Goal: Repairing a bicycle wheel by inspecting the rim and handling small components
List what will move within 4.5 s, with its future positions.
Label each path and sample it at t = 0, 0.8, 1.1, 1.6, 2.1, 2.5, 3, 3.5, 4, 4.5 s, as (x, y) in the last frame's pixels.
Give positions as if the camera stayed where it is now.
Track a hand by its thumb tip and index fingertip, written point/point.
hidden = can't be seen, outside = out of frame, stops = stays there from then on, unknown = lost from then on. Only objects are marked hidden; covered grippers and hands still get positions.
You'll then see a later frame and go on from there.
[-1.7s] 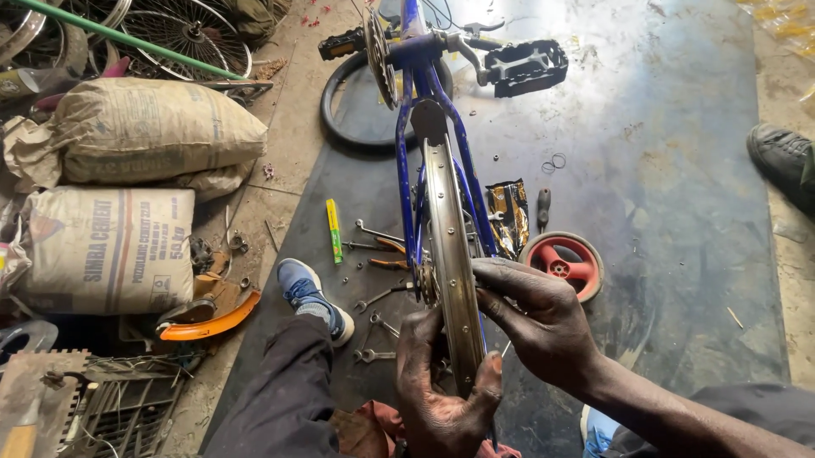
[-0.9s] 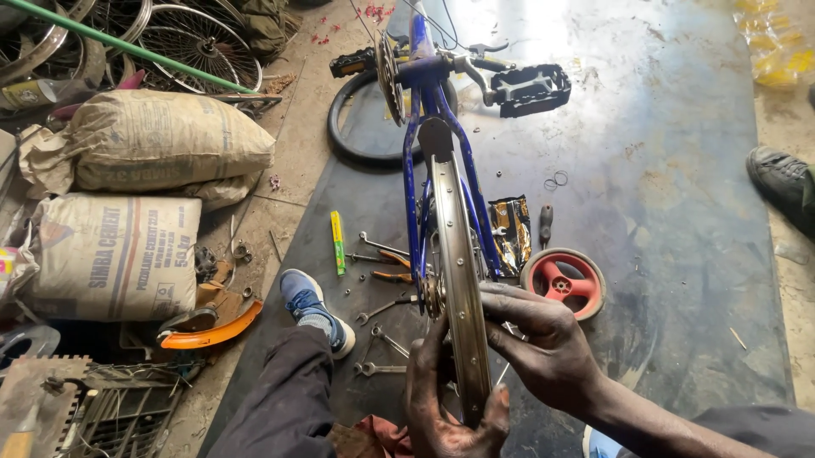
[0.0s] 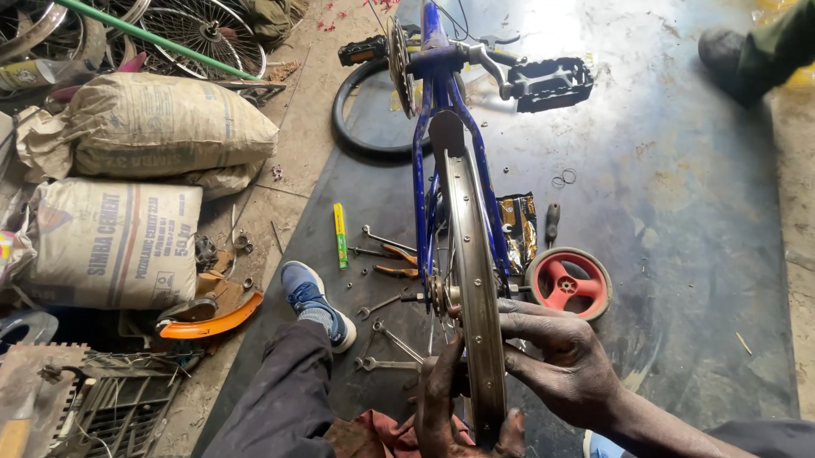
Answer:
silver spoked bicycle wheel: (474, 282) (470, 285) (471, 284) (497, 295) (531, 301) (535, 303) (541, 302) (537, 306) (543, 305) (542, 302)
small metal spoke wrench: (506, 307) (505, 301) (497, 295) (493, 259) (490, 228) (488, 206) (486, 197) (490, 196) (481, 198) (477, 197)
left hand: (516, 406)/(453, 340) (461, 398)/(456, 361) (458, 358)/(445, 391) (525, 410)/(453, 334) (539, 372)/(483, 281) (525, 285)/(472, 233) (518, 255)/(494, 226) (514, 254)/(496, 237) (520, 261)/(506, 238) (521, 261)/(504, 238)
right hand: (487, 349)/(466, 324) (514, 311)/(500, 289) (496, 312)/(486, 277) (504, 293)/(492, 263) (503, 272)/(489, 261) (496, 218)/(479, 191) (493, 204)/(477, 186) (488, 215)/(486, 187) (491, 202)/(467, 185) (478, 209)/(470, 193)

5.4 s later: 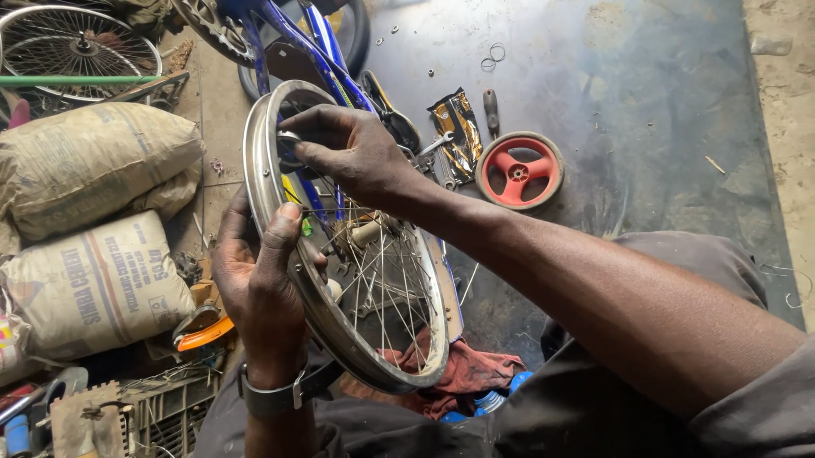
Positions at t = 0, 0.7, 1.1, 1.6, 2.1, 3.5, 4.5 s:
silver spoked bicycle wheel: (349, 235) (262, 258) (265, 268) (290, 253) (288, 242) (278, 241) (287, 247)
small metal spoke wrench: (289, 145) (287, 187) (298, 186) (297, 189) (305, 203) hidden (322, 204)
left hand: (289, 208)/(285, 182) (294, 299)/(268, 249) (301, 306)/(252, 248) (326, 301)/(252, 215) (344, 320)/(269, 234) (344, 350)/(256, 254) (349, 344)/(328, 290)
right hand: (289, 150)/(277, 131) (282, 197)/(275, 176) (297, 197)/(289, 179) (296, 196)/(290, 180) (304, 209)/(302, 196) (329, 260)/(285, 233) (312, 218)/(316, 211)

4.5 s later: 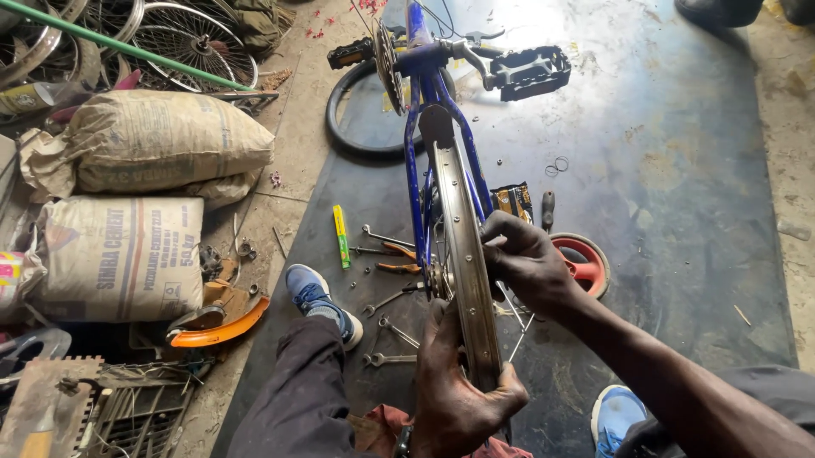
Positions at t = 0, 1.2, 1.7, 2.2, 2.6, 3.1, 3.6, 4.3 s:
silver spoked bicycle wheel: (465, 270) (454, 263) (454, 299) (455, 288) (456, 295) (458, 288) stops
left hand: (507, 372)/(494, 318) (500, 350)/(444, 280) (495, 385)/(479, 333) (494, 383)/(413, 270) (498, 398)/(431, 276) (503, 404)/(438, 286) (496, 398)/(436, 281) (498, 391)/(464, 304)
right hand: (481, 252)/(483, 247) (475, 247)/(487, 248) (475, 299)/(447, 271) (483, 268)/(460, 266) (464, 281)/(456, 291) (475, 298)/(435, 281) (485, 306)/(454, 272) (466, 304)/(483, 299)

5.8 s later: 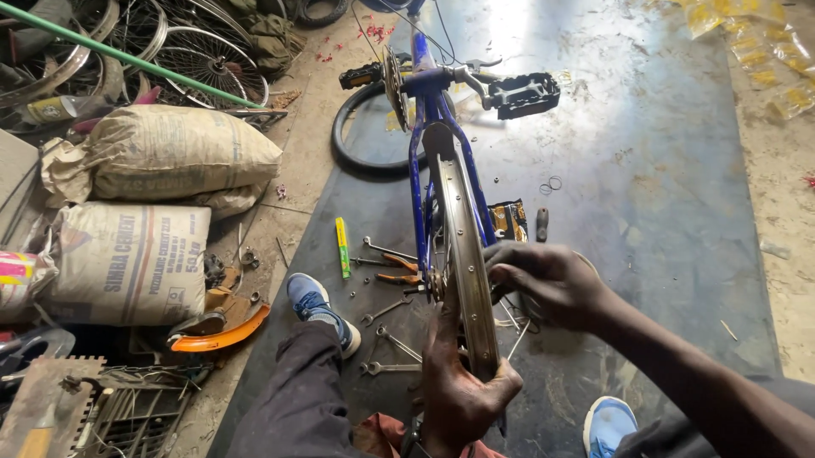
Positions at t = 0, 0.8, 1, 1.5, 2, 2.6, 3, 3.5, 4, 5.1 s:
silver spoked bicycle wheel: (467, 274) (470, 275) (467, 276) (466, 275) (465, 274) (464, 282) (461, 295) (469, 295) (463, 291) (470, 307)
left hand: (502, 366)/(480, 293) (502, 368)/(455, 278) (505, 363)/(479, 301) (499, 361)/(485, 309) (502, 361)/(449, 266) (501, 352)/(442, 258) (500, 328)/(456, 249) (501, 323)/(479, 261) (502, 321)/(483, 257) (502, 403)/(437, 297)
right hand: (499, 275)/(484, 279) (464, 290)/(495, 280) (464, 281)/(492, 282) (481, 263)/(446, 267) (478, 271)/(443, 253) (475, 270)/(453, 246) (463, 248)/(481, 252) (482, 246)/(465, 242) (483, 247)/(441, 248) (458, 266)/(484, 279)

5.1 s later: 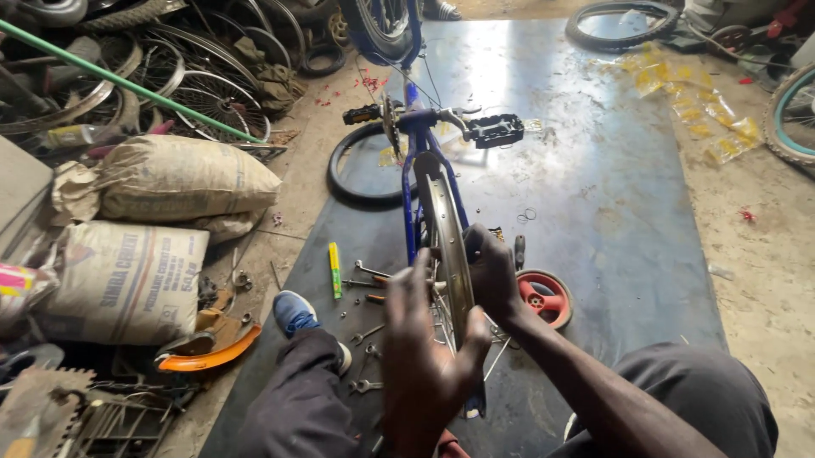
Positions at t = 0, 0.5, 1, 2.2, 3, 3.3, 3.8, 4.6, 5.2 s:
silver spoked bicycle wheel: (452, 280) (452, 271) (428, 277) (438, 241) (436, 245) (436, 248) (436, 252) stops
right hand: (442, 248)/(462, 256) (442, 246)/(463, 251) (508, 288)/(510, 267) (443, 267)/(456, 272) (455, 269)/(457, 274) (464, 270)/(458, 275) (456, 283)/(459, 278) (452, 271)/(439, 249) (436, 262)/(434, 237)

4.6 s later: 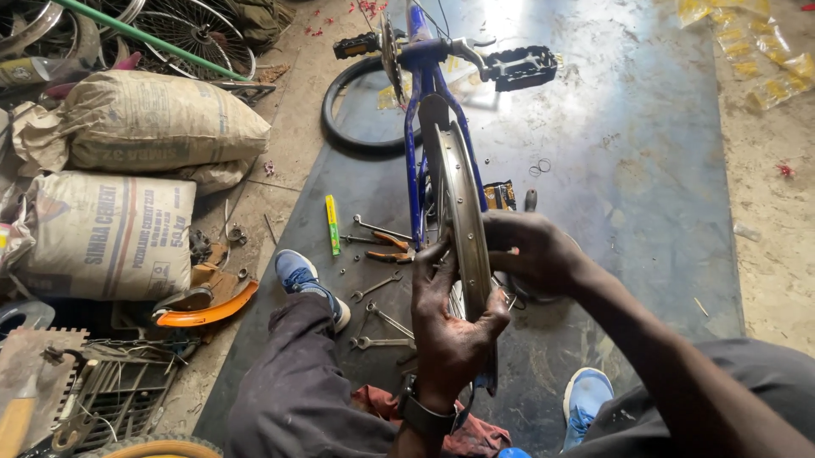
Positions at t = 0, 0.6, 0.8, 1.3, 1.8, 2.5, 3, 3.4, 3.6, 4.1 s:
small metal spoke wrench: hidden (499, 243) (500, 241) (498, 234) (479, 205) (518, 251) (510, 244) (509, 243) (509, 243) hidden
left hand: (495, 294)/(469, 235) (499, 295)/(457, 216) (498, 294)/(427, 219) (495, 287)/(435, 232) (503, 291)/(466, 247) (502, 275)/(467, 235) (497, 277)/(454, 219) (503, 273)/(454, 215) (502, 266)/(452, 216) (495, 260)/(440, 215)
right hand: (476, 262)/(461, 234) (457, 249)/(456, 220) (456, 249)/(459, 225) (468, 245)/(473, 236) (474, 210)/(475, 202) (477, 241)/(474, 229) (472, 240)/(464, 221) (464, 246)/(458, 227) (468, 236)/(463, 220) (459, 234)/(451, 212)

